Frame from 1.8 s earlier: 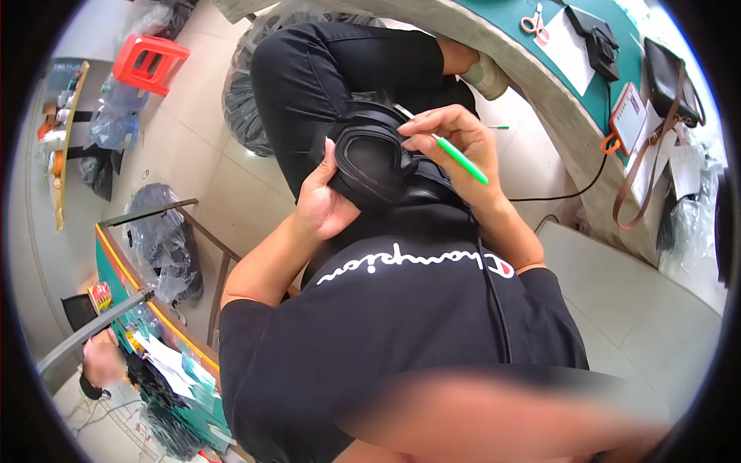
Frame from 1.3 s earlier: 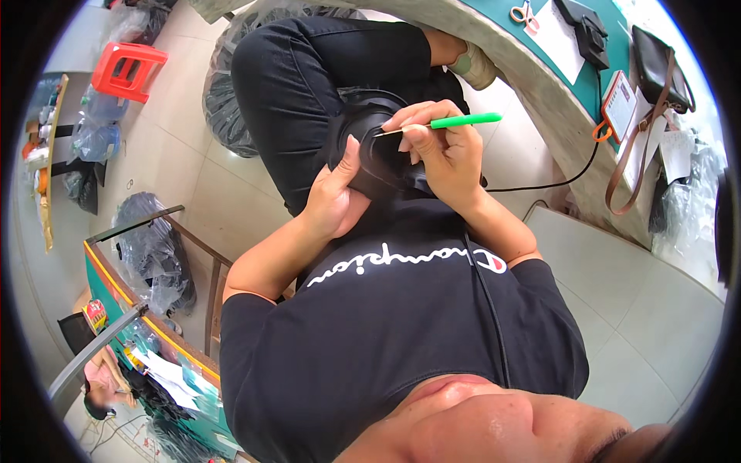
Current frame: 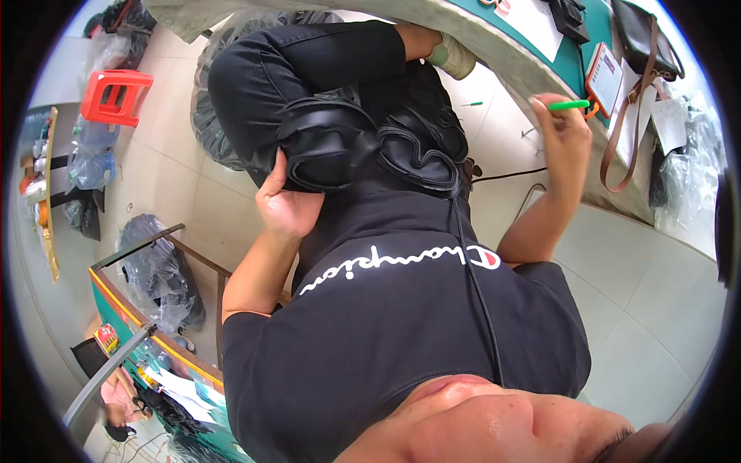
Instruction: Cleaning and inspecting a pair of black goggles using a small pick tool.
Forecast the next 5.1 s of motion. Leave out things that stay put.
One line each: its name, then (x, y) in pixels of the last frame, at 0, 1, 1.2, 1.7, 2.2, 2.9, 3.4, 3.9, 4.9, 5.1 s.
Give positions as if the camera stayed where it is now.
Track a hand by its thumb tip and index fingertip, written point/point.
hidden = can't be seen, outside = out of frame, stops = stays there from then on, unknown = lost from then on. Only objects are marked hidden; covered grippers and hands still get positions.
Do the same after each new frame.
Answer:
green-handled pick tool: (564, 105) (417, 171) (479, 134) (518, 101) (417, 124) (409, 160) (578, 107) (641, 159) (367, 102) (379, 80)
black leather goggle-shaped piece: (324, 146) (357, 174) (352, 158) (292, 166) (335, 162) (333, 162) (321, 166) (293, 166) (358, 215) (349, 208)
left hand: (272, 153)/(299, 124) (350, 170)/(363, 150) (331, 171)/(342, 141) (236, 178)/(247, 148) (308, 173)/(316, 144) (314, 171)/(322, 145) (266, 182)/(272, 151) (232, 187)/(241, 151) (321, 270)/(350, 209) (307, 253)/(330, 219)
right hand: (536, 103)/(535, 106) (371, 154)/(372, 144) (454, 90)/(454, 84) (504, 100)/(508, 102) (376, 145)/(373, 144) (355, 177)/(362, 163) (558, 77)/(558, 73) (631, 138)/(627, 133) (343, 103)/(340, 115) (364, 75)/(357, 88)

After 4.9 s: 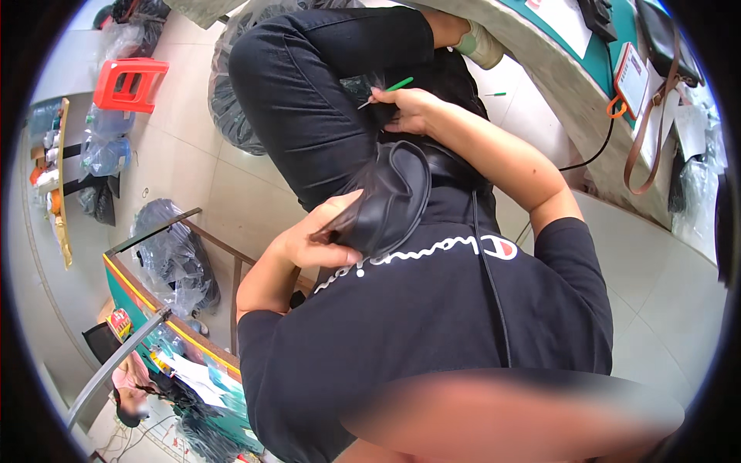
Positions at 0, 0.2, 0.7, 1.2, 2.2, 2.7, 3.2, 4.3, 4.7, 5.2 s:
green-handled pick tool: (394, 88) (407, 66) (439, 64) (524, 40) (480, 113) (456, 146) (445, 187) (447, 158) (452, 167) (458, 161)
black leather goggle-shaped piece: (384, 203) (375, 194) (354, 143) (384, 149) (382, 155) (374, 156) (369, 157) (365, 153) stops
left hand: (344, 258)/(376, 196) (331, 240)/(356, 206) (300, 136)/(298, 105) (374, 130)/(351, 102) (378, 185)/(375, 136) (379, 181)/(374, 154) (377, 180)/(374, 148) (371, 182)/(366, 154) stops
right hand: (370, 88)/(366, 100) (392, 60)/(385, 73) (460, 65)/(466, 93) (547, 53)/(543, 71) (446, 129)/(442, 131) (409, 164)/(411, 157) (402, 182)/(408, 169) (401, 172)/(405, 162) (406, 172)/(409, 164) (406, 179)/(410, 166)

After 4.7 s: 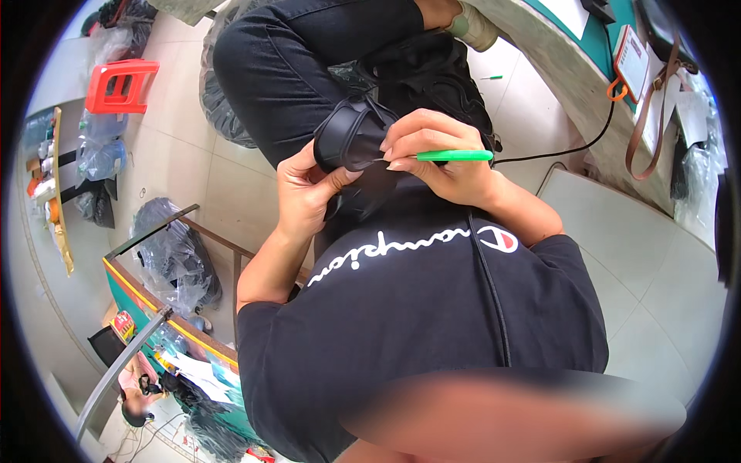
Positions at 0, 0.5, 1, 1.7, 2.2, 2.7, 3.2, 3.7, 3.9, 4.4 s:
green-handled pick tool: (442, 156) (448, 149) (433, 178) (444, 137) (454, 147) (440, 133) (456, 117) (419, 175) (461, 153) (451, 159)
black leather goggle-shaped piece: (351, 145) (353, 142) (350, 142) (362, 142) (357, 148) (350, 146) (362, 143) (345, 163) (371, 173) (371, 171)
left hand: (358, 175)/(351, 143) (356, 174)/(348, 145) (353, 170)/(345, 144) (359, 172)/(344, 127) (311, 134)/(341, 140) (302, 152)/(338, 133) (293, 147)/(327, 134) (306, 106)/(361, 143) (326, 143)/(340, 163) (339, 207)/(367, 203)
right hand: (394, 162)/(397, 154) (394, 170)/(398, 157) (386, 173)/(389, 158) (395, 129)/(395, 125) (403, 129)/(402, 127) (394, 126)/(400, 111) (420, 101)/(425, 98) (390, 159)/(400, 159) (419, 146)/(435, 148) (402, 155)/(428, 137)

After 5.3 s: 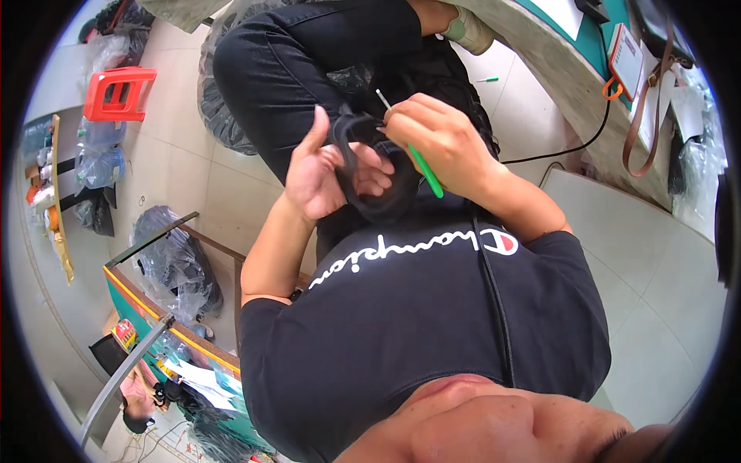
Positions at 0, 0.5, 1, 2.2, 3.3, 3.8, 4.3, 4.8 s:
green-handled pick tool: (419, 161) (587, 176) (582, 116) (478, 154) (454, 121) (448, 128) (479, 160) (666, 153)
black leather goggle-shaped piece: (373, 168) (397, 139) (392, 128) (366, 108) (356, 128) (355, 128) (362, 130) (342, 125)
left hand: (323, 112)/(378, 156) (315, 104)/(340, 108) (309, 103)/(351, 87) (351, 135)/(359, 98) (365, 148)/(351, 124) (368, 151)/(355, 130) (354, 156)/(340, 125) (275, 159)/(279, 132)
right hand: (400, 142)/(403, 134) (595, 121)/(596, 141) (543, 94)/(562, 91) (438, 139)/(451, 143) (411, 136)/(406, 128) (401, 143)/(397, 137) (432, 104)/(434, 87) (664, 121)/(658, 120)

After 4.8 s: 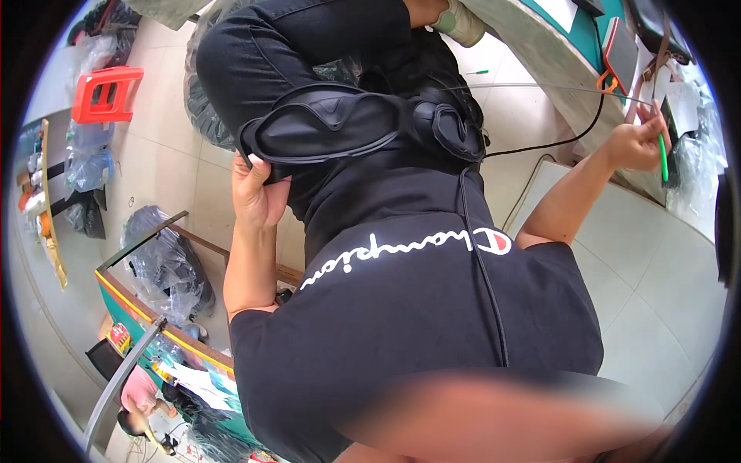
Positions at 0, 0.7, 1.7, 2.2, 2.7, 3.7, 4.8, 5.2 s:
green-handled pick tool: (662, 153) (439, 109) (408, 159) (420, 117) (416, 132) (421, 123) (374, 166) (537, 78)
black leather goggle-shaped piece: (324, 125) (333, 131) (328, 137) (324, 129) (316, 133) (313, 127) (325, 158) (332, 141)
left hand: (256, 162)/(260, 134) (311, 150)/(308, 133) (328, 157)/(327, 141) (295, 154)/(297, 124) (328, 161)/(305, 128) (334, 172)/(308, 129) (308, 146)/(331, 134) (260, 161)/(299, 125)
right hand: (661, 120)/(654, 119) (390, 123)/(384, 118) (363, 150)/(361, 140) (377, 132)/(369, 128) (368, 147)/(361, 140) (369, 118)/(366, 114) (355, 149)/(343, 134) (523, 45)/(510, 35)

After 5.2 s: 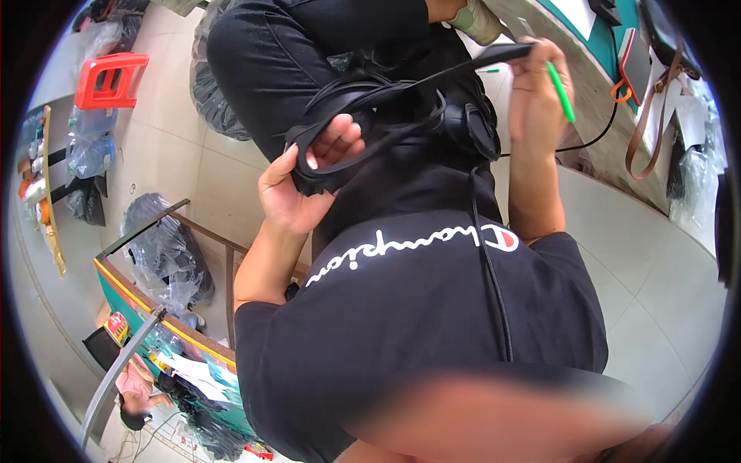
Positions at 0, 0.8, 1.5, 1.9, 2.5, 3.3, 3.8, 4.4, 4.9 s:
green-handled pick tool: (558, 86) (433, 152) (441, 143) (447, 22) (456, 78) (461, 140) (552, 118) (521, 126) (498, 133)
black leather goggle-shaped piece: (353, 133) (324, 144) (333, 104) (386, 156) (388, 163) (393, 152) (412, 175) (417, 173) (417, 169)
left hand: (276, 150)/(319, 115) (238, 160)/(265, 172) (382, 135)/(369, 122) (413, 199)/(422, 204) (404, 221)/(413, 220) (338, 226)/(339, 199) (398, 168)/(399, 150) (402, 138)/(404, 141) (399, 135)/(398, 140)
right hand: (546, 52)/(534, 40) (407, 156)/(405, 118) (404, 108)/(409, 103) outside outside (422, 136)/(423, 125) (509, 63)/(498, 58) outside (479, 137)/(471, 118)

